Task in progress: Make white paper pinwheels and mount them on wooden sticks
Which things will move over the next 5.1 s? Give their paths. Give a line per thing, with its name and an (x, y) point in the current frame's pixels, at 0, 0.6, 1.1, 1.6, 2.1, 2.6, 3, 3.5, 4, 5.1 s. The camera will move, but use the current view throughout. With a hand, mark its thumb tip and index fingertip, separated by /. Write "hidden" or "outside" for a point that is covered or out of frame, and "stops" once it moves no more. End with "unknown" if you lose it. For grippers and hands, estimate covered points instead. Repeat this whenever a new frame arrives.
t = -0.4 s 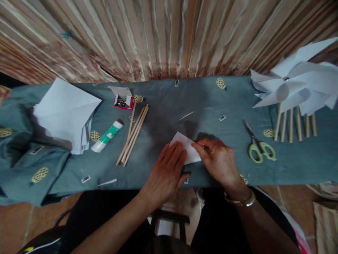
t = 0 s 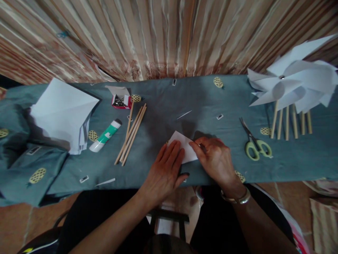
white square paper sheet: (182, 147) (186, 148) (186, 150) (180, 153) (179, 153) (179, 155) (194, 166) (194, 143) (190, 131) (164, 107)
green-handled scissors: (254, 141) (254, 141) (254, 141) (254, 141) (254, 141) (254, 141) (254, 141) (253, 142) (240, 147) (211, 186)
left hand: (191, 178)/(185, 152) (192, 183)/(184, 152) (189, 180)/(193, 157) (161, 185)/(166, 163) (148, 189)/(148, 168) (157, 150)/(153, 129) (179, 165)/(177, 142) (180, 148)/(173, 138) (172, 132)/(170, 134) (144, 122)/(144, 122)
right hand: (191, 142)/(194, 148) (187, 159)/(199, 138) (218, 154)/(227, 136) (217, 154)/(226, 136) (208, 156)/(215, 137) (203, 160)/(201, 157) (220, 161)/(217, 161) (261, 151)/(257, 144) (245, 156)/(247, 149) (220, 214)/(201, 181)

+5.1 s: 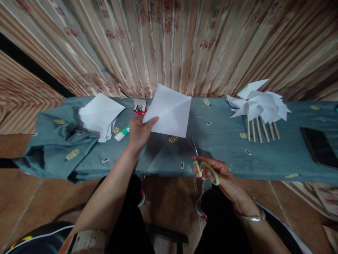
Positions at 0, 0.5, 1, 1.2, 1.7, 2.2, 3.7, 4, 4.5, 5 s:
white square paper sheet: (170, 111) (180, 116) (181, 117) (181, 117) (180, 118) (180, 119) (183, 123) (183, 123) (187, 125) (188, 127)
left hand: (157, 118)/(156, 120) (168, 124)/(165, 123) (168, 125)/(165, 125) (168, 125)/(165, 124) (168, 125)/(165, 125) (168, 124)/(166, 123) (170, 128)/(168, 127) (170, 128)/(168, 127) (173, 130)/(171, 129) (175, 132)/(173, 132)
right hand: (203, 170)/(193, 159) (202, 170)/(191, 158) (202, 170)/(190, 158) (201, 170)/(190, 159) (198, 172)/(189, 160) (195, 170)/(189, 160) (192, 168)/(188, 160) (192, 168)/(188, 159) (193, 165)/(190, 157) (193, 166)/(190, 156)

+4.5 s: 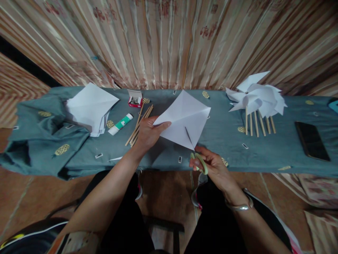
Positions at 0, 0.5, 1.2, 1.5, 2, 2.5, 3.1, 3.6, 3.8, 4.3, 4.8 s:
white square paper sheet: (185, 119) (186, 120) (185, 117) (187, 118) (187, 120) (188, 122) (188, 123) (174, 112) (175, 116) (188, 149) (202, 121)
green-handled scissors: (195, 152) (195, 152) (197, 153) (198, 152) (197, 152) (196, 152) (196, 152) (200, 156) (228, 144) (211, 141) (226, 125)
left hand: (170, 123)/(169, 123) (173, 126)/(171, 125) (172, 123)/(170, 122) (174, 125)/(171, 125) (174, 125)/(172, 125) (175, 127)/(173, 126) (175, 128)/(173, 127) (165, 119)/(162, 116) (165, 122)/(163, 120) (179, 144)/(177, 141) (191, 141)/(185, 125)
right hand: (191, 160)/(188, 151) (192, 160)/(188, 151) (193, 161)/(190, 152) (194, 161)/(191, 152) (192, 161)/(190, 149) (191, 160)/(190, 151) (189, 162)/(190, 150) (199, 166)/(192, 156) (220, 152)/(216, 143) (204, 146)/(206, 135) (209, 132)/(217, 124)

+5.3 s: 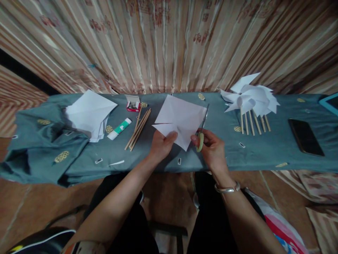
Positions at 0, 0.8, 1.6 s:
white square paper sheet: (180, 121) (169, 110) (172, 111)
green-handled scissors: (202, 132) (186, 154) (185, 153)
left hand: (178, 132)/(176, 125) (169, 122)/(164, 109) (170, 125)/(168, 115)
right hand: (189, 138)/(193, 132) (180, 161)/(180, 161) (179, 160)/(178, 159)

